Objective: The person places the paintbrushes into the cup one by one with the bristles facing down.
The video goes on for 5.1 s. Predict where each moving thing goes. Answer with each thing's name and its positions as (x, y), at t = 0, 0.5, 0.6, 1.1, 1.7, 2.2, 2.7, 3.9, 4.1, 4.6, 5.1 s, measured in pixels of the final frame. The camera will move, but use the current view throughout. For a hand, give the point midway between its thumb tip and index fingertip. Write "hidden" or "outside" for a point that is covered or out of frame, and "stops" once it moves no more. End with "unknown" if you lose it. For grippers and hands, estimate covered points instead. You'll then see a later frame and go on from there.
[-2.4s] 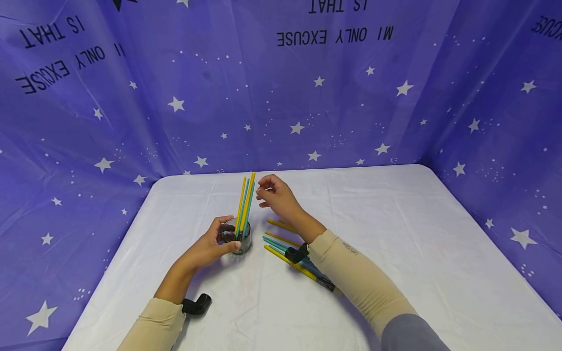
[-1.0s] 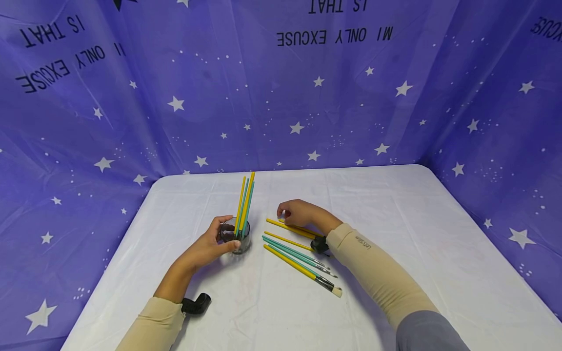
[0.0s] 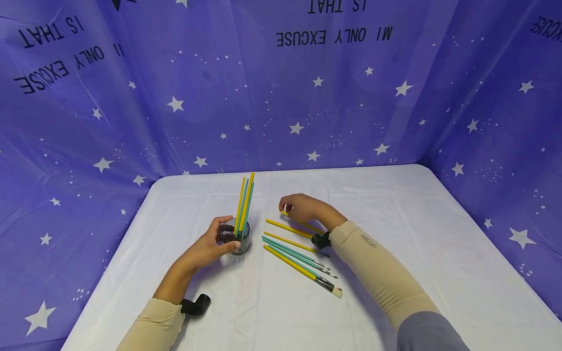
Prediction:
medium yellow paintbrush: (308, 226) (307, 221) (307, 220) (305, 220) (292, 215) (282, 206) (272, 194) (251, 208) (249, 211) stops
right hand: (285, 214) (287, 206) (286, 204) (286, 191) (283, 179) (283, 169) (282, 162) (257, 177) (255, 180) (251, 184) (261, 201)

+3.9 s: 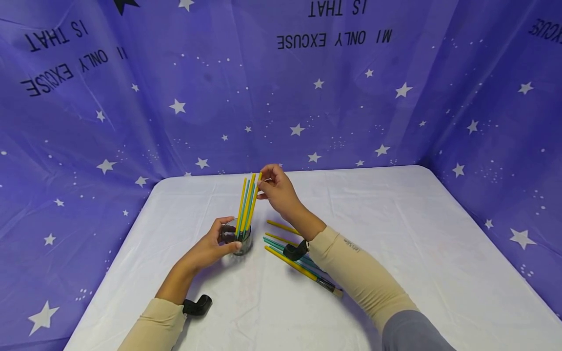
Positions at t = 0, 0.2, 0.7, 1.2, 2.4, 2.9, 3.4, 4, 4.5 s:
right hand: (258, 178) (256, 181) (252, 185) (262, 202) (271, 224) (271, 225) (272, 221) (272, 207) (269, 199)

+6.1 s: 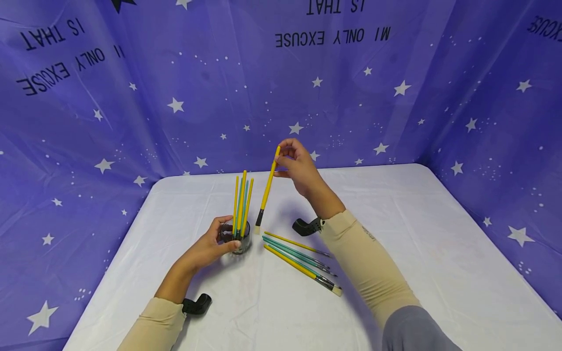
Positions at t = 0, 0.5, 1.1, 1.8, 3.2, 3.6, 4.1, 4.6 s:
thick yellow paintbrush: (268, 190) (256, 192) (250, 200) (248, 209) stops
right hand: (276, 153) (265, 155) (256, 165) (252, 177) (267, 227) (269, 232) stops

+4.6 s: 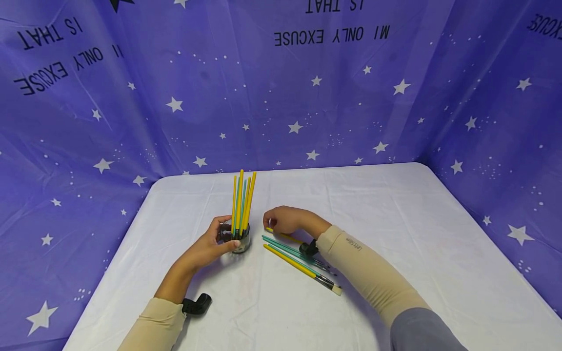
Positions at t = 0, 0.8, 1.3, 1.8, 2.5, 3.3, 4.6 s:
thin yellow paintbrush: (294, 241) (293, 229) (289, 220) (278, 202) (258, 193) (250, 210) (250, 214)
right hand: (271, 231) (269, 211) (272, 190) (278, 168) (269, 160) (253, 181) (260, 224)

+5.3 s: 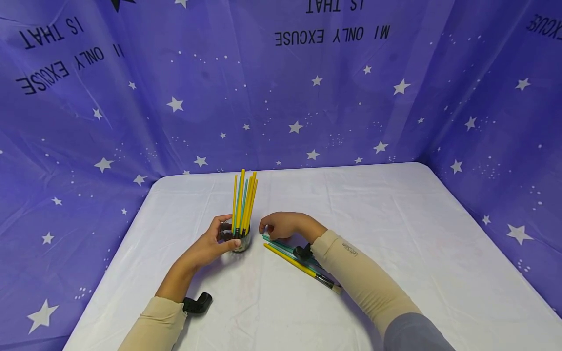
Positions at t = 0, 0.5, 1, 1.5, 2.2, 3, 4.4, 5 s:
short teal paintbrush: (292, 250) (292, 250) (292, 250) (292, 249) (295, 239) (286, 219) (258, 196) (251, 213)
right hand: (266, 239) (267, 238) (268, 238) (268, 238) (270, 220) (277, 189) (268, 172) (256, 188)

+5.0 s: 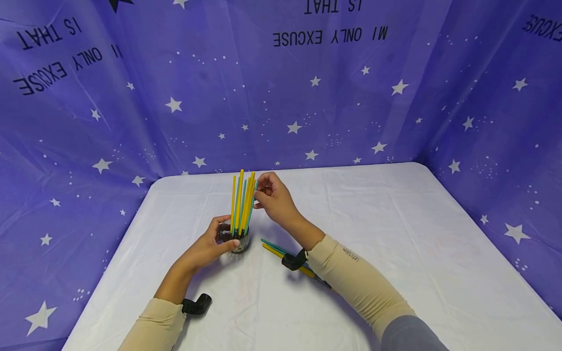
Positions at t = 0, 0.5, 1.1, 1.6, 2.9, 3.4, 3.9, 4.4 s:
long teal paintbrush: (281, 250) (281, 250) (281, 250) (281, 250) (295, 255) (297, 251) (297, 243) (287, 238)
right hand: (255, 189) (258, 191) (261, 218) (264, 239) (268, 243) (268, 233) (270, 218) (269, 200)

